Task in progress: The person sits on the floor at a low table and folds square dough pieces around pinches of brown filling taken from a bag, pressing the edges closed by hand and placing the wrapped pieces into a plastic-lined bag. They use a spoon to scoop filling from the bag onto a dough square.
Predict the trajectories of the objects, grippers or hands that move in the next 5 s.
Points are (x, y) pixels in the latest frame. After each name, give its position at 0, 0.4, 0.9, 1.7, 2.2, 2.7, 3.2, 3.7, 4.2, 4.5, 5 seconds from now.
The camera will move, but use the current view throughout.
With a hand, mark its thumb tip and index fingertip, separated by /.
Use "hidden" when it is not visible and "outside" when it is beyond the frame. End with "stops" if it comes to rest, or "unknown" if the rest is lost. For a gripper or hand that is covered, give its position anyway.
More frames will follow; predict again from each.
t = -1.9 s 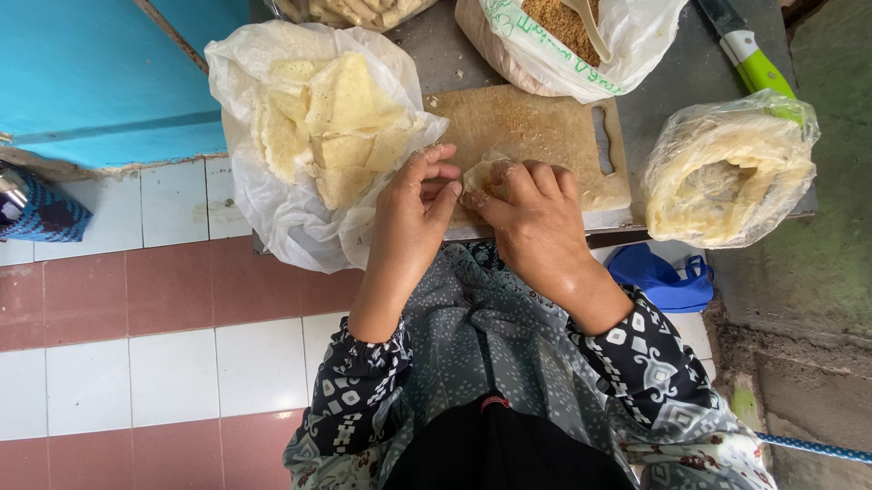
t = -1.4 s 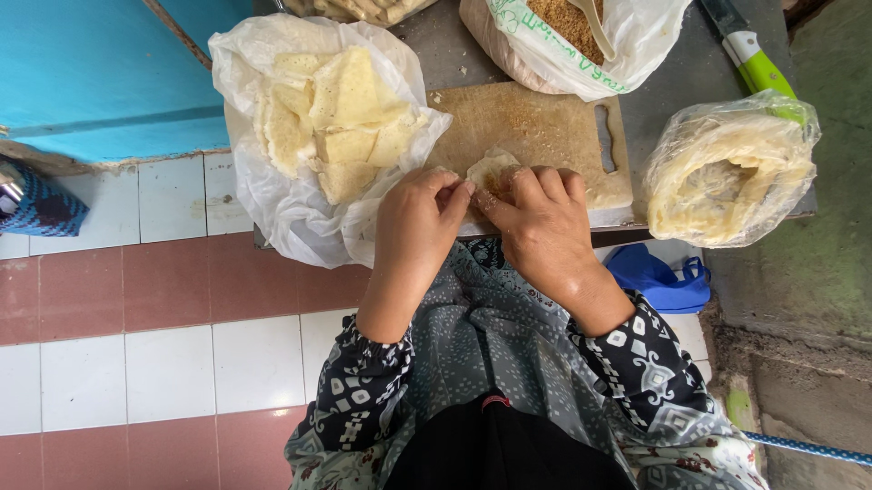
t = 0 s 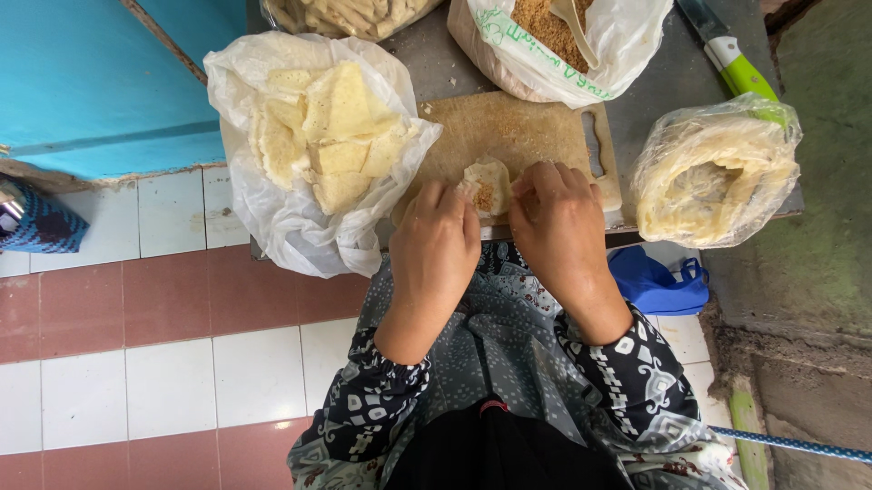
left hand: (468, 201)/(466, 188) (476, 199)/(470, 194) (476, 198)/(477, 189) (466, 219)/(472, 197) (479, 202)/(468, 195) (478, 185)/(466, 179) (477, 199)/(469, 185) (481, 179)/(463, 176) (470, 189)/(470, 168) (474, 187)/(473, 168) (475, 207)/(469, 188)
right hand: (517, 198)/(525, 188) (516, 193)/(519, 169) (509, 203)/(511, 171) (503, 205)/(508, 193) (497, 205)/(507, 195) (495, 194)/(499, 186) (491, 203)/(497, 190) (499, 194)/(500, 170) (492, 189)/(502, 162) (490, 191)/(502, 158) (490, 205)/(492, 172)

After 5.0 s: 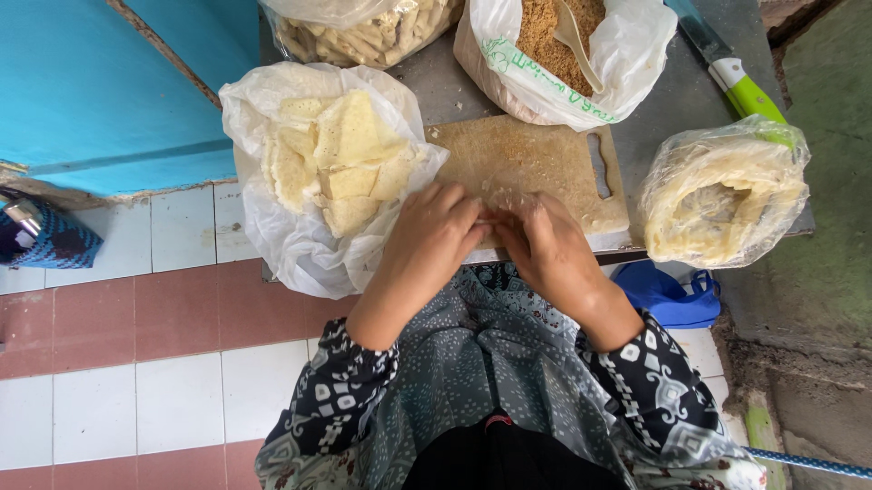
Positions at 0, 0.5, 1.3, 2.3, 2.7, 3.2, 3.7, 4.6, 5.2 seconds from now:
dough wrapper with brown filling: (485, 220) (491, 219) (490, 202) (487, 180) (490, 189) (499, 152) (480, 169) hidden hidden
left hand: (482, 228)/(476, 209) (486, 203)/(480, 190) (399, 183)/(380, 152) (208, 282)/(182, 274) (195, 301)/(171, 297) (203, 304)/(176, 302) (186, 316)/(158, 313) (164, 310)/(137, 307) (276, 276)/(261, 273)
right hand: (497, 227)/(500, 196) (503, 234)/(511, 209) (520, 220)/(494, 160) (504, 150)/(503, 86) (508, 187)/(516, 114) (500, 158)/(549, 69) (495, 175)/(492, 95) (498, 120)/(501, 26) unknown

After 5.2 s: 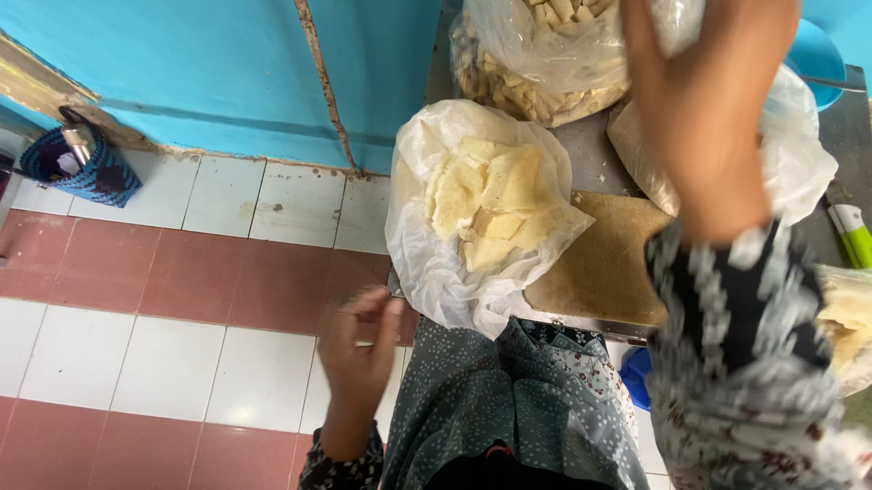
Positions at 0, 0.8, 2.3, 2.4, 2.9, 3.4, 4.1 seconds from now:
pale dough wrapper: hidden (544, 205) (614, 334) (647, 313) (625, 287) (617, 305) (613, 304)
pale dough wrapper: hidden hidden (504, 248) (504, 208) hidden hidden hidden
left hand: (394, 304)/(381, 297) (512, 255)/(515, 227) (506, 250)/(510, 244) (505, 205)/(505, 190) (584, 292)/(576, 273) (583, 299)/(572, 293) (585, 306)/(572, 295)

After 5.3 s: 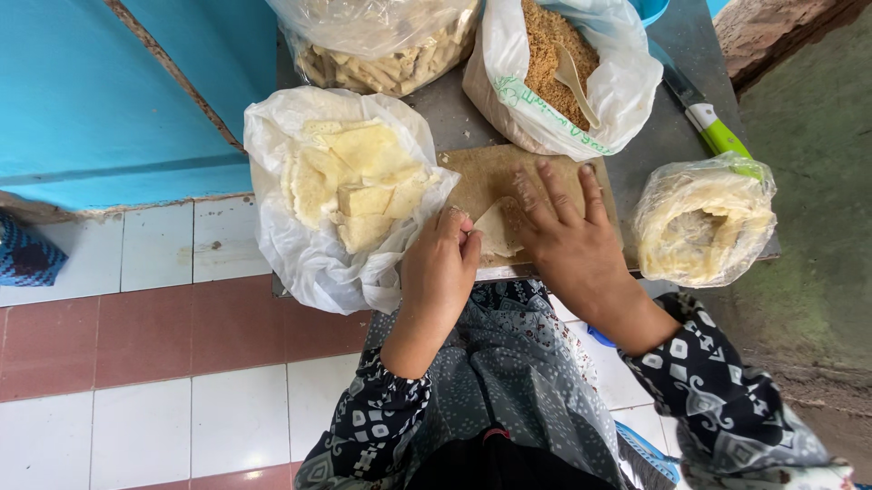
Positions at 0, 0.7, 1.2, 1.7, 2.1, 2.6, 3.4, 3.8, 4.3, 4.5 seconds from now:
cream plastic spoon: (574, 84) (574, 84) (574, 84) (584, 73) (590, 78) (599, 84) (619, 107) (546, 222) (534, 235) (532, 236)
right hand: (535, 240)/(512, 209) (538, 241)/(503, 194) (611, 153)/(604, 126) (609, 101)/(608, 97) (624, 73)/(619, 77) (651, 76)/(645, 82) (669, 105)/(663, 114) (602, 218)/(595, 218) (580, 244)/(578, 236) (578, 247)/(576, 237)

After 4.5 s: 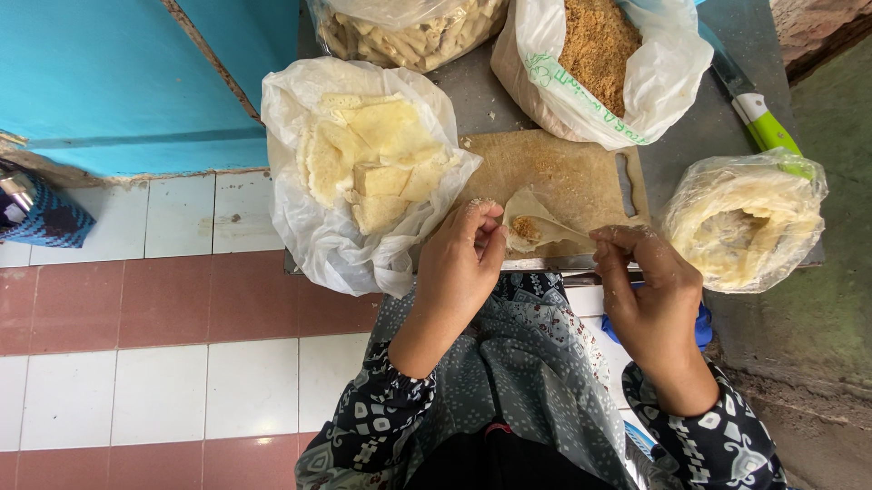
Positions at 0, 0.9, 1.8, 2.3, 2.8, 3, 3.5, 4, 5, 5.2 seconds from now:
cream plastic spoon: (556, 230) (594, 188) (618, 90) stops
left hand: (501, 227)/(495, 211) (503, 228)/(501, 203) (510, 242)/(505, 228) (510, 242)/(505, 226) (513, 241)/(506, 226) (510, 241)/(507, 225) (512, 241)/(518, 214) (512, 244)/(518, 232) (515, 237)/(507, 231) (511, 233)/(503, 229)
right hand: (604, 245)/(602, 234) (669, 196)/(659, 193) (552, 242)/(572, 236) (540, 224)/(538, 211) (539, 231)/(563, 207) (538, 234)/(553, 207) (543, 262)/(560, 200) (573, 268)/(596, 211) (539, 236)/(565, 190) (532, 235)/(557, 190)

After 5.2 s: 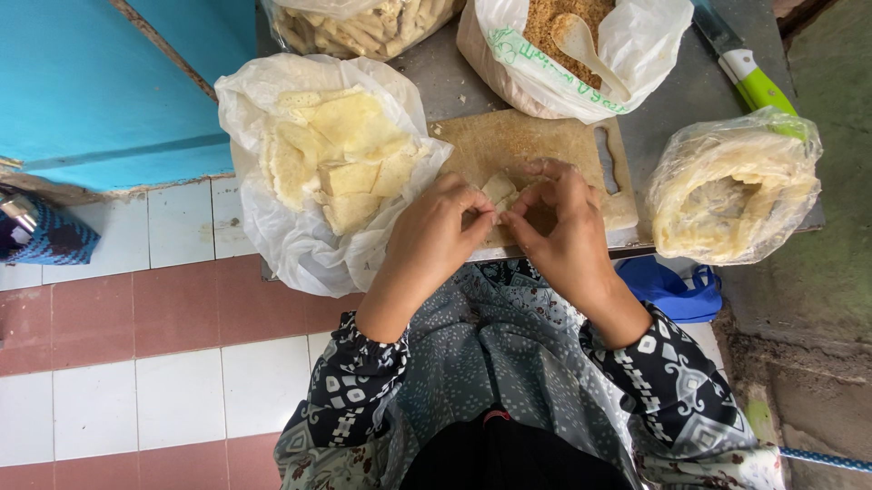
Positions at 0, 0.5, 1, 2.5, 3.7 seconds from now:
pale dough wrapper: (500, 197) (497, 195) (497, 202) (503, 191) (487, 169)
left hand: (491, 215)/(483, 211) (490, 226)/(485, 212) (488, 202)/(477, 199) (489, 196)/(492, 159) (436, 166)/(425, 98)
right hand: (514, 214)/(535, 165) (507, 229)/(514, 194) (505, 223)/(511, 181) (500, 202)/(513, 169) (503, 187)/(508, 122)

